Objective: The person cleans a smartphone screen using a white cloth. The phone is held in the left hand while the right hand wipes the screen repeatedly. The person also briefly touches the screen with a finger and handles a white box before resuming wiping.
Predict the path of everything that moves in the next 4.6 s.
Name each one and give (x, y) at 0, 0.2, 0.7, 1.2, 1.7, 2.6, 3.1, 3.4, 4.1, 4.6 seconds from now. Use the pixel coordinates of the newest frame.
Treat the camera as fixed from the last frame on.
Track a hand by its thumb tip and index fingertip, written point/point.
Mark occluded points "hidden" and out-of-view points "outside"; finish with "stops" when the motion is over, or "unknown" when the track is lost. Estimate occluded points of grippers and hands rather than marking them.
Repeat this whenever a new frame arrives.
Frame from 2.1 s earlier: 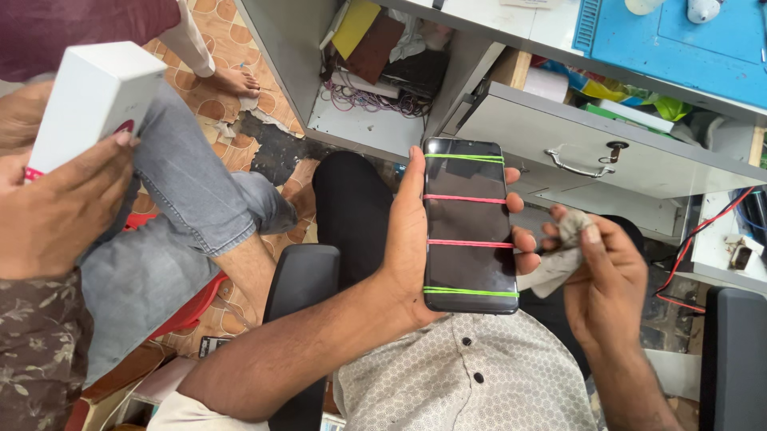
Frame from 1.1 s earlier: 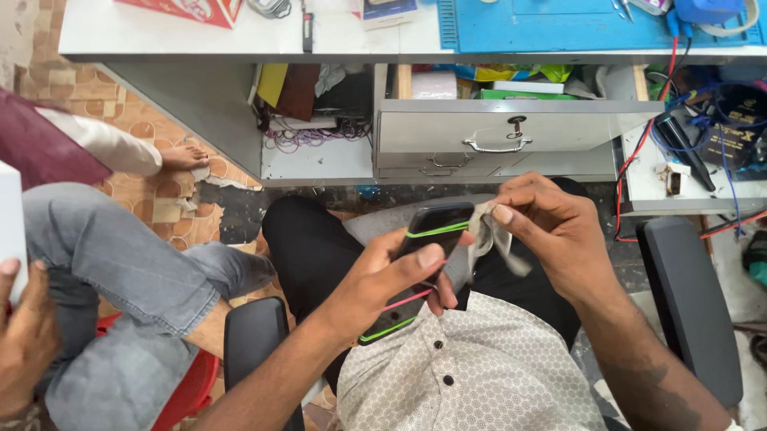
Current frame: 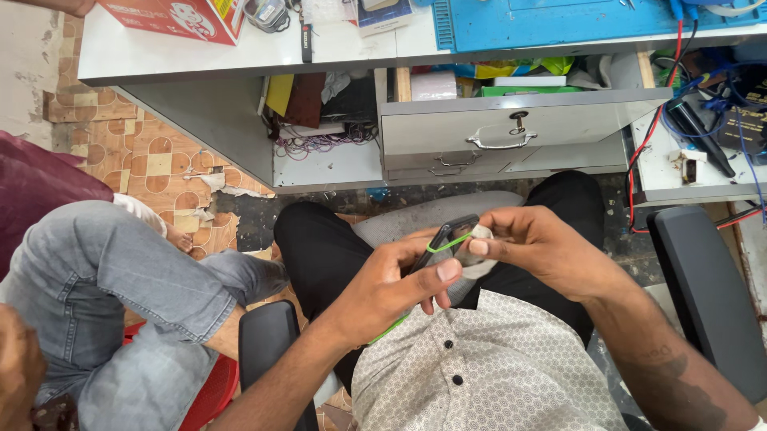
black smartphone wrapped in rubber bands: (434, 254) (416, 277) (359, 245) (336, 232) (326, 240) (323, 242) (329, 240) (328, 240) (326, 242) (335, 249)
white cloth: (477, 253) (486, 269) (486, 284) (423, 287) (394, 296) (393, 285) (408, 277) (360, 313) (418, 265) (470, 292)
left hand: (447, 268)/(466, 261) (426, 243)/(466, 261) (282, 190)/(389, 179) (255, 198)/(353, 169) (247, 211)/(340, 177) (243, 215)/(332, 181) (252, 212)/(341, 181) (244, 213)/(334, 179) (249, 210)/(343, 181) (257, 201)/(364, 177)
right hand: (476, 245)/(467, 252) (482, 242)/(486, 257) (498, 230)/(492, 253) (421, 283)/(432, 274) (402, 300)/(392, 295) (404, 291)/(389, 284) (419, 283)/(407, 276) (385, 322)/(373, 317) (431, 275)/(426, 266) (489, 253)/(502, 281)

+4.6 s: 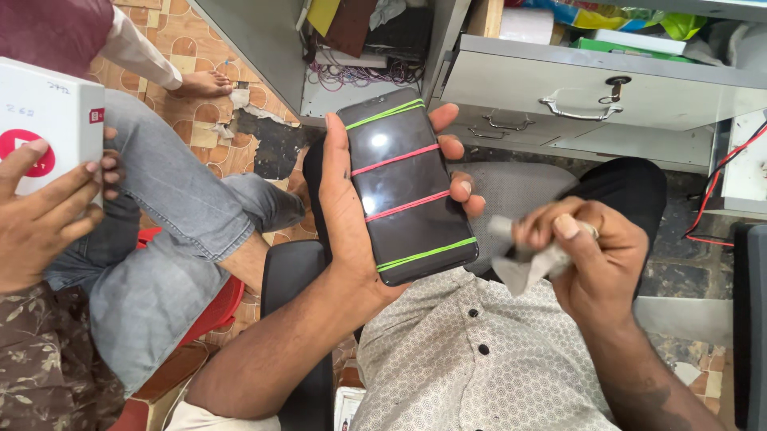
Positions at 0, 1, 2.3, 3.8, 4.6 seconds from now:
black smartphone wrapped in rubber bands: (404, 186) (396, 197) (409, 179) (487, 304) (482, 260)
white cloth: (532, 260) (456, 265) (472, 297) (554, 250) (572, 236)
left hand: (323, 115)/(451, 107) (313, 143)/(418, 124) (302, 185)/(412, 89) (532, 241)/(527, 242) (500, 187)/(515, 227)
right hand: (568, 221)/(570, 254) (468, 273)/(456, 270) (501, 233)/(472, 230) (545, 229)/(535, 224) (601, 189)/(609, 208)

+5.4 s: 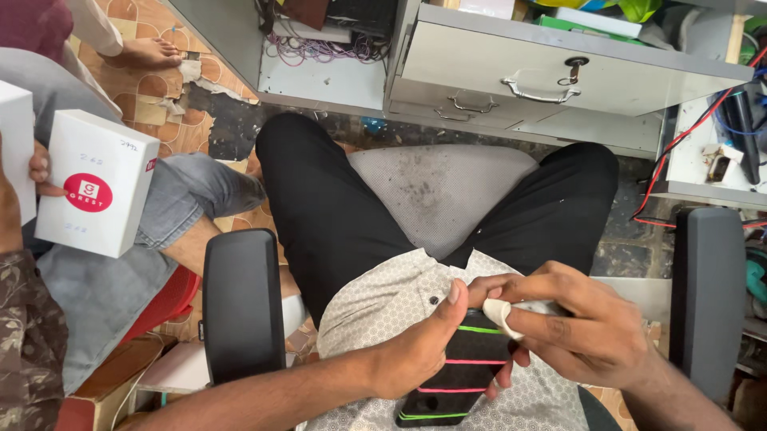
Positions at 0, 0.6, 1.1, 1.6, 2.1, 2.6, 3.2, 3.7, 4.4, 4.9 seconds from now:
black smartphone wrapped in rubber bands: (461, 369) (459, 373) (458, 373) (458, 372) (460, 377) (463, 373) (463, 373) (463, 370) (476, 373) (482, 359)
white cloth: (500, 315) (496, 317) (494, 320) (483, 317) (488, 321) (508, 320) (553, 292) (520, 303) (502, 299) (498, 291)
left hand: (452, 279)/(522, 289) (447, 280)/(512, 342) (450, 288)/(500, 331) (438, 286)/(451, 285) (443, 286)/(496, 318) (438, 291)/(498, 328) (442, 268)/(527, 323) (449, 273)/(525, 299) (490, 356)/(481, 315) (491, 351)/(471, 331)
right hand: (515, 327)/(511, 312) (506, 338)/(494, 309) (515, 341)/(501, 313) (511, 352)/(495, 315) (518, 342)/(499, 319) (536, 344)/(518, 323) (573, 307)/(556, 290) (538, 316)/(526, 297) (513, 324)/(506, 304) (515, 313)/(508, 297)

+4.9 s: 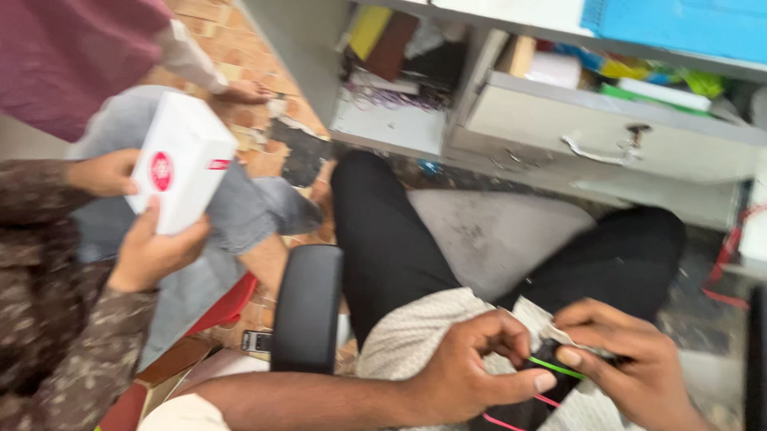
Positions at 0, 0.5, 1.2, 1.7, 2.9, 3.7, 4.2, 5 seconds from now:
black smartphone wrapped in rubber bands: (529, 395) (518, 366) (494, 395) (494, 394) (494, 398) (496, 395) (506, 394) (503, 396)
white cloth: (549, 329) (563, 302) (510, 329) (500, 350) (497, 353) (520, 316) (542, 331) (562, 334)
left hand: (541, 384)/(520, 363) (498, 301)/(557, 321) (492, 299)/(540, 332) (495, 302)/(538, 337) (491, 305)/(542, 335) (495, 305)/(539, 360) (511, 306)/(553, 348) (523, 334)/(529, 327)
right hand: (565, 353)/(559, 337) (570, 317)/(561, 300) (522, 352)/(512, 324) (521, 374)/(509, 351) (511, 376)/(505, 346) (526, 335)/(524, 316) (545, 348)/(546, 328) (542, 343)/(539, 338)

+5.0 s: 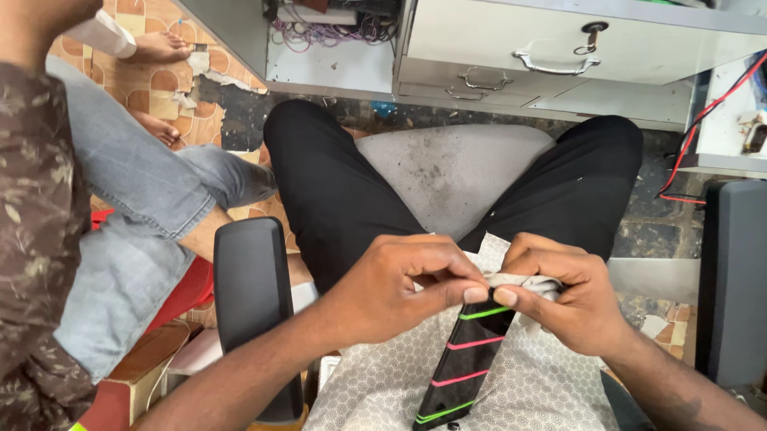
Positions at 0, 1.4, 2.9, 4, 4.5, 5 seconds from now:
black smartphone wrapped in rubber bands: (465, 359) (471, 321) (410, 253) (388, 218) stops
white cloth: (523, 284) (541, 239) (401, 301) (408, 294) (399, 300) (381, 292)
left hand: (478, 295)/(485, 286) (458, 226)/(522, 264) (392, 157)/(439, 185) (333, 161)/(407, 185) (332, 163)/(395, 190) (334, 164)/(392, 187)
right hand: (502, 296)/(500, 291) (530, 247)/(521, 240) (424, 301)/(403, 298) (418, 306)/(405, 299) (417, 308)/(393, 300) (421, 312)/(383, 294)

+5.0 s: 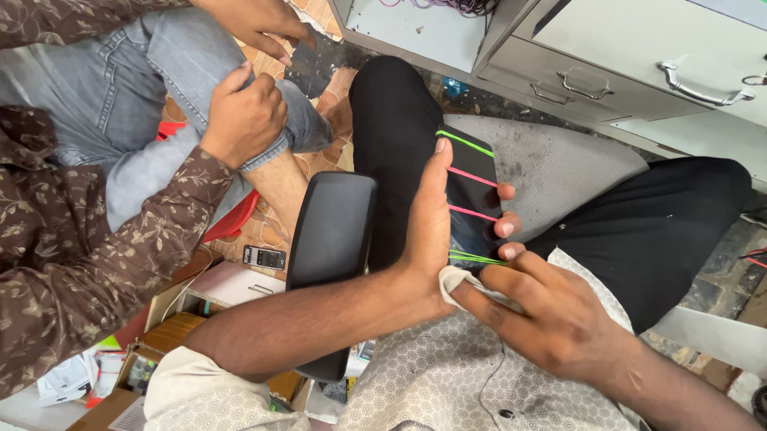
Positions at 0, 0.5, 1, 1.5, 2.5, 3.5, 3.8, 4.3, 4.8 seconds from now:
black smartphone wrapped in rubber bands: (476, 210) (475, 210) (475, 214) (481, 217) (518, 233) (517, 240) (516, 244) (532, 257) (504, 247)
white cloth: (455, 284) (454, 286) (451, 287) (586, 282) (612, 260) (602, 258) (556, 297) (586, 295) (535, 230)
left hand: (437, 141)/(490, 178) (435, 141)/(497, 182) (433, 147)/(502, 192) (437, 139)/(516, 173) (475, 149)/(575, 175) (485, 161)/(541, 190) (483, 170)/(530, 198) (498, 185)/(553, 218) (469, 178)/(537, 218)
right hand: (491, 313)/(462, 287) (493, 313)/(465, 295) (494, 305)/(459, 292) (569, 279)/(582, 280) (600, 268)/(603, 248) (587, 280)/(611, 262) (560, 304)/(567, 296) (597, 303)/(599, 289) (527, 288)/(537, 229)

